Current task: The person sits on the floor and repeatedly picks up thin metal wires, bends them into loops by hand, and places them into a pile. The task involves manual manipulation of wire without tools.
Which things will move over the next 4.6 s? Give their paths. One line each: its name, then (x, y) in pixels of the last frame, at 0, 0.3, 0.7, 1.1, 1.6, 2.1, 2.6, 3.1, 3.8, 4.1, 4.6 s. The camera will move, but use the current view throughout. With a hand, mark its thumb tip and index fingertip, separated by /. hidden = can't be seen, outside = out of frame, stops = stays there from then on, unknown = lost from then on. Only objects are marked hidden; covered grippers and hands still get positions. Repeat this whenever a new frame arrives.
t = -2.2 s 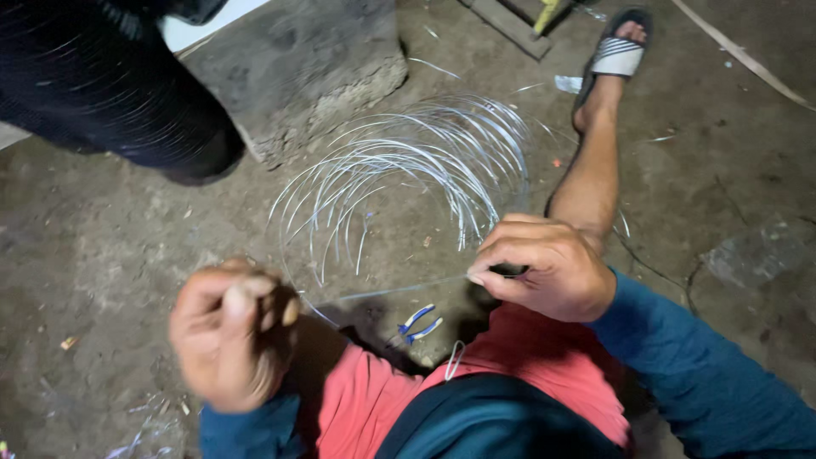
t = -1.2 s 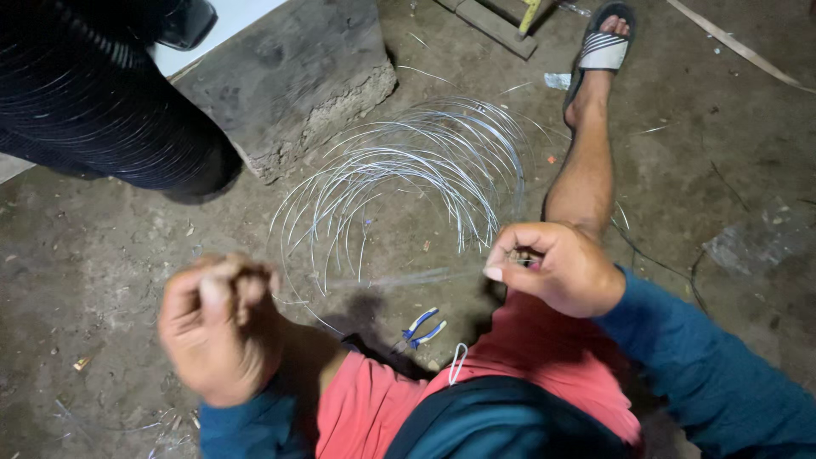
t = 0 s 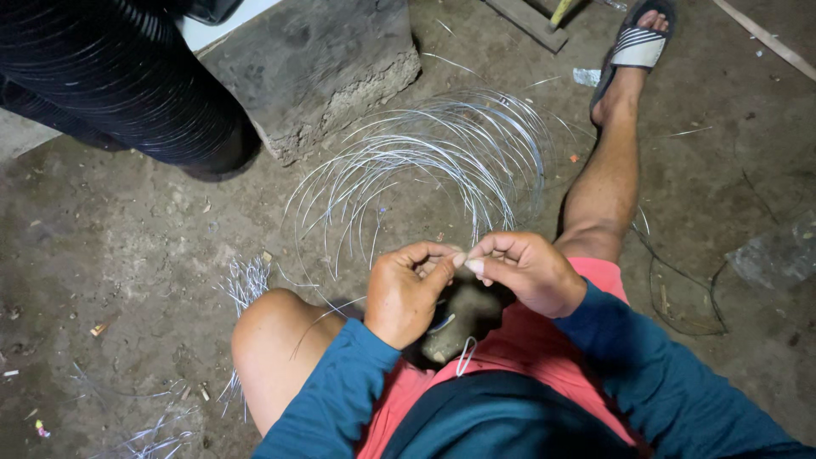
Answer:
thin metal wire: (367, 297) (364, 299) (375, 302) (457, 230) (393, 290) (472, 223) (470, 210) (511, 278) (507, 279) (516, 252) (519, 244)
left hand: (454, 261)/(456, 258) (454, 260)/(457, 256) (460, 264)/(461, 256) (485, 281)/(486, 297) (495, 286)/(492, 284) (499, 288)/(498, 301) (504, 275)/(496, 282) (504, 287)/(500, 288) (497, 282)/(496, 283) (503, 258)/(515, 249) (507, 252)/(519, 265)
right hand: (476, 267)/(464, 265) (480, 264)/(469, 265) (481, 265)/(475, 268) (505, 287)/(509, 277) (526, 278)/(516, 287) (521, 292)/(522, 287) (533, 288)/(526, 273) (522, 292)/(512, 290) (549, 315)/(535, 292) (540, 256)/(537, 251) (578, 203)/(579, 212)

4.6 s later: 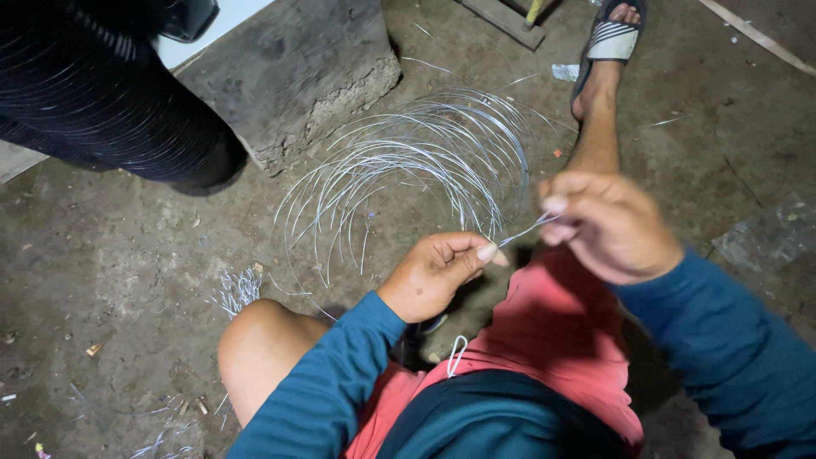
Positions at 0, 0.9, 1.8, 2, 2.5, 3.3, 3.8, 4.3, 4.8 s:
thin metal wire: (502, 244) (560, 172) (444, 213) (451, 206) (460, 199) (266, 108) (196, 284) hidden hidden
left hand: (491, 252)/(505, 264) (441, 252)/(424, 202) (434, 216)/(445, 208) (437, 210)/(442, 201) (447, 220)/(451, 201) (259, 143)/(248, 105) (192, 285)/(185, 276) (249, 313)/(205, 301) (246, 244)/(218, 223)
right hand: (558, 200)/(560, 209) (628, 135)/(622, 147) (455, 212)/(458, 223) (464, 207)/(465, 219) (486, 186)/(483, 193) (499, 174)/(492, 178) (486, 240)/(490, 238) (457, 215)/(451, 206) (454, 230)/(451, 225)

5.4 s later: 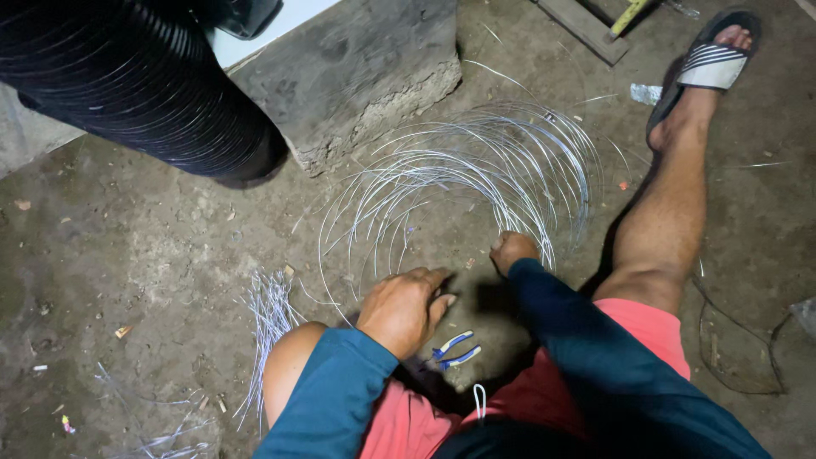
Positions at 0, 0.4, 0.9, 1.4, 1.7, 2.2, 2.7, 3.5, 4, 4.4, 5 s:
thin metal wire: hidden (502, 284) (519, 300) (324, 350) (446, 309) outside (460, 282) (461, 293) (408, 330) (424, 347) (438, 359)
left hand: (452, 301)/(449, 273) (470, 310)/(475, 284) (509, 311)/(521, 291) (221, 271)/(252, 247) (326, 282)/(345, 267) (413, 271)/(430, 247) (450, 309)/(455, 284) (455, 308)/(460, 291) (380, 269)/(397, 255) (337, 281)/(358, 271) (248, 328)/(273, 332)
right hand: (492, 252)/(500, 247) (522, 282)/(514, 287) (535, 333)/(524, 291) (539, 333)/(534, 318) (576, 308)/(561, 289) (502, 333)/(488, 309) (479, 309)/(487, 273) (474, 301)/(476, 275) (428, 347)/(423, 331) (467, 350)/(467, 340) (564, 361)/(568, 355)

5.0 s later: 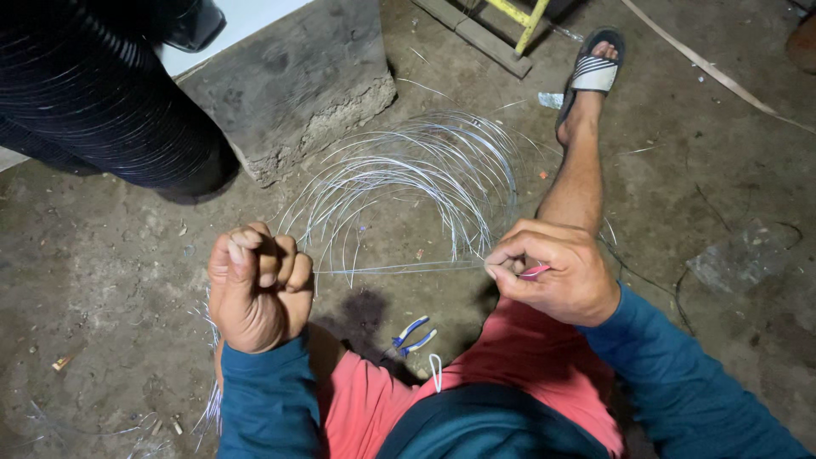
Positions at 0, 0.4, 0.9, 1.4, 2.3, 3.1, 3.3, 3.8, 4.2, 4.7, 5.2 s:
thin metal wire: (393, 268) (397, 246) (403, 222) (354, 314) (372, 306) (376, 296) (493, 282) (496, 289) (456, 187) (483, 241) (491, 285)
left hand: (234, 250)/(255, 252) (270, 215)/(273, 191) (445, 259)/(437, 240) (447, 258)/(447, 254) (452, 269)/(449, 269) (485, 282)/(479, 280) (488, 285)/(483, 282) (487, 285)/(489, 297) (499, 279)/(491, 282) (498, 288)/(491, 298) (484, 289)/(487, 290)
right hand: (494, 268)/(495, 260) (487, 252)/(485, 250) (468, 251)/(467, 251) (464, 264)/(457, 263) (474, 268)/(473, 265) (510, 280)/(503, 292) (512, 284)/(503, 293) (531, 303)/(508, 287) (523, 282)/(515, 282) (515, 291)/(517, 286) (529, 323)/(512, 301)

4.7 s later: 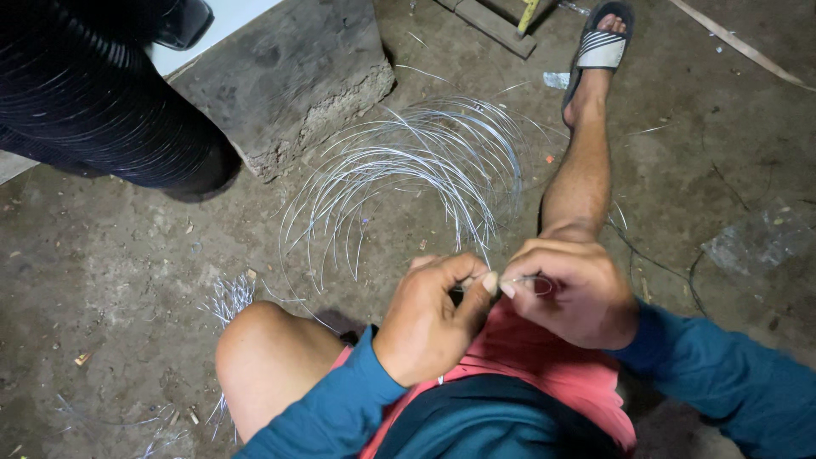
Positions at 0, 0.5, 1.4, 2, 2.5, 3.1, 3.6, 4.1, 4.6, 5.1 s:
thin metal wire: (474, 236) (487, 280) (582, 218) (170, 225) (231, 378) hidden hidden hidden hidden hidden
thin metal wire: hidden hidden hidden hidden hidden hidden (387, 180) (392, 187) (358, 266) (457, 272)
left hand: (490, 284)/(484, 294) (479, 284)/(483, 285) (409, 304)/(411, 298) (167, 313)/(173, 314) (230, 422)/(229, 422) (212, 353)/(168, 347) (221, 238)/(195, 217) (408, 236)/(398, 216) (282, 198)/(289, 197) (288, 202)/(298, 188)
right hand: (510, 287)/(512, 282) (526, 318)/(507, 296) (754, 95)/(768, 157) (466, 226)/(467, 224) (445, 246)/(443, 221) (464, 220)/(466, 211) (474, 219)/(474, 206) (470, 226)/(460, 218) (478, 285)/(472, 278) (571, 197)/(574, 180)

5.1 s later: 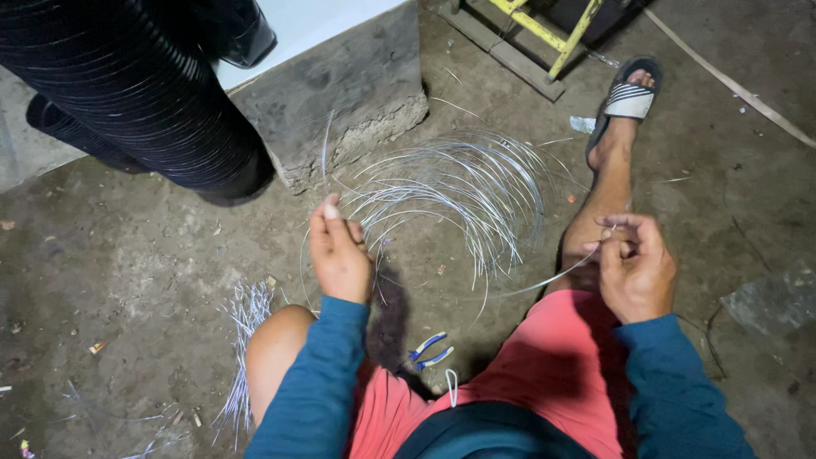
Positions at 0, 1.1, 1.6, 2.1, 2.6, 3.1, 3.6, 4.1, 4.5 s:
thin metal wire: (491, 296) (449, 335) (416, 311) (440, 229) (435, 232) (400, 275) (416, 276) (442, 274) (443, 273)
left hand: (333, 210)/(342, 199) (380, 219)/(389, 214) (415, 231)/(420, 224) (434, 241)/(436, 234) (430, 238)/(433, 232) (379, 214)/(391, 206) (338, 218)/(351, 210) (316, 238)/(332, 236) (314, 240)/(328, 237)
right hand: (608, 234)/(613, 218) (477, 246)/(469, 229) (440, 316)/(426, 315) (446, 231)/(450, 215) (444, 238)/(444, 220) (414, 289)/(409, 273) (464, 276)/(464, 268) (526, 282)/(530, 275) (531, 285)/(536, 278)

